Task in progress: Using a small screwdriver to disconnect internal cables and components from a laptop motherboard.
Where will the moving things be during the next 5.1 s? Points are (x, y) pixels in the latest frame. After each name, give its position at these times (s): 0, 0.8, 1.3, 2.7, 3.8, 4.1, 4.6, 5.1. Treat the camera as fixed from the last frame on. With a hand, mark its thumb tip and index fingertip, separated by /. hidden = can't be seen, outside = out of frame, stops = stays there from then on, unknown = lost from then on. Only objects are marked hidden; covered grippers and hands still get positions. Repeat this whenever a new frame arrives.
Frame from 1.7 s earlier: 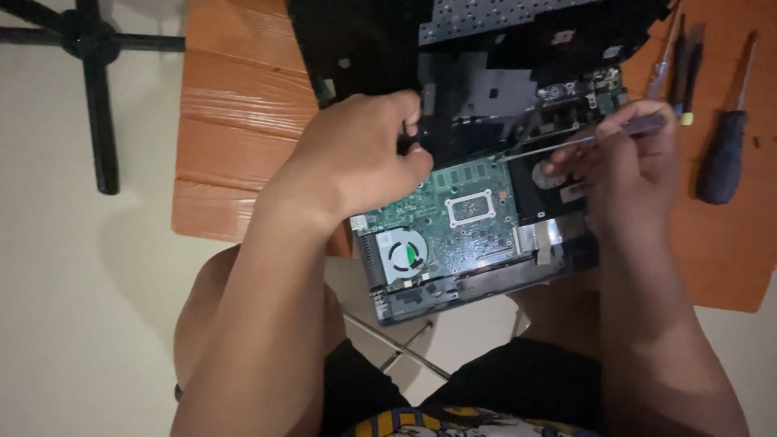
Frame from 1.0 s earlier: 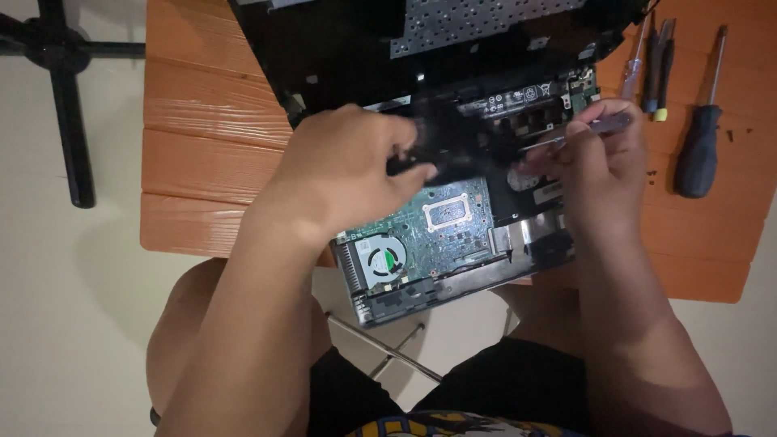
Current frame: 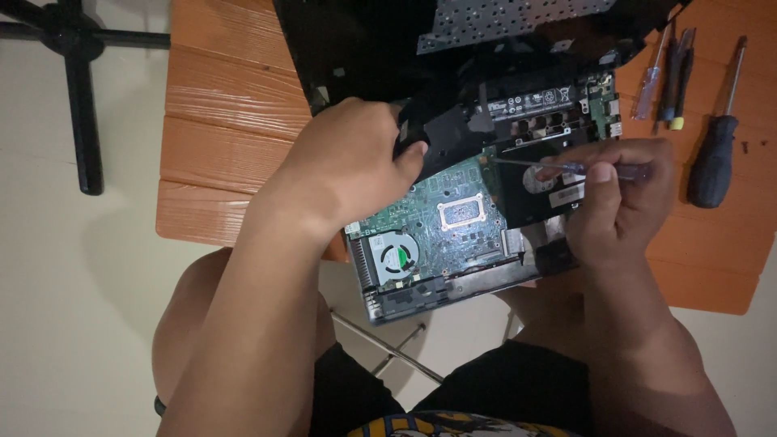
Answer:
small screwdriver with clear purple handle: (573, 168) (571, 167) (567, 161) (563, 153) (567, 160) (563, 157) stops
right hand: (604, 161)/(608, 153) (596, 157)/(588, 155) (573, 144)/(635, 114) (585, 153)/(622, 129) (597, 150)/(632, 141) (592, 156)/(641, 150) (588, 164)/(618, 149) (598, 156)/(635, 140)

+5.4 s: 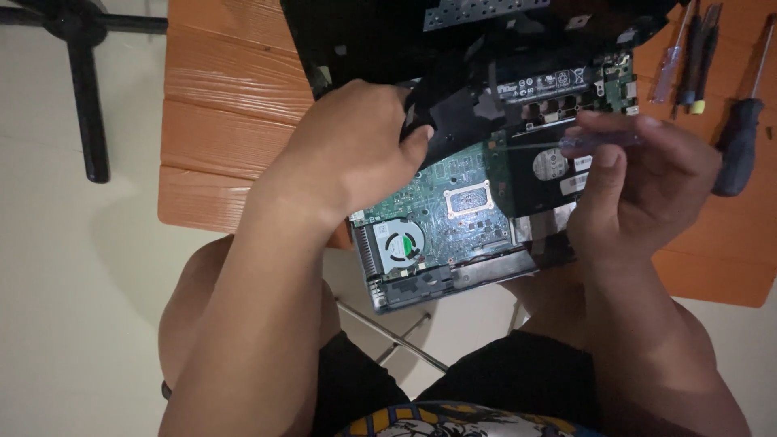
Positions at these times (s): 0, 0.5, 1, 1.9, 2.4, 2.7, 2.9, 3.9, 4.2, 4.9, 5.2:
small screwdriver with clear purple handle: (573, 143) (568, 145) (570, 149) (568, 149) (567, 154) (565, 156) (561, 153) (572, 152) stops
right hand: (607, 145)/(651, 127) (581, 149)/(630, 120) (588, 147)/(629, 126) (584, 150)/(628, 131) (586, 151)/(627, 134) (578, 155)/(622, 137) (575, 155)/(621, 141) (593, 150)/(633, 133) (592, 150)/(630, 133) (594, 156)/(621, 129) (598, 156)/(629, 135)

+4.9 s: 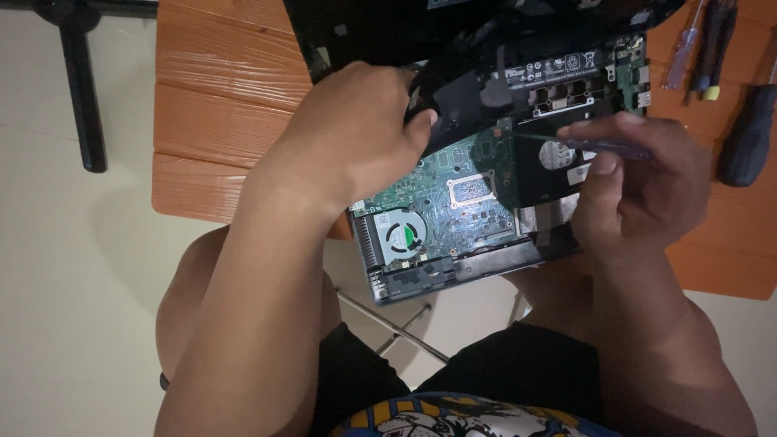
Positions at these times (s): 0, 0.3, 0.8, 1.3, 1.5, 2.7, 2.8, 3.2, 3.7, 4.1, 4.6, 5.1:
small screwdriver with clear purple handle: (580, 144) (580, 143) (581, 143) (582, 137) (580, 139) (504, 171) stops
left hand: (415, 117)/(402, 112) (417, 117)/(404, 115) (414, 119)/(404, 114) (415, 119)/(402, 112) (415, 119)/(402, 113) (422, 117)/(416, 98) (424, 116)/(409, 111) stops
right hand: (606, 146)/(636, 118) (610, 146)/(645, 124) (601, 130)/(637, 113) (606, 137)/(661, 126) (594, 138)/(627, 116) (523, 165)/(517, 156) (525, 165)/(520, 156) (530, 165)/(525, 156) (530, 167)/(524, 157) (528, 172)/(520, 161) (526, 174)/(519, 166) (532, 161)/(523, 159)

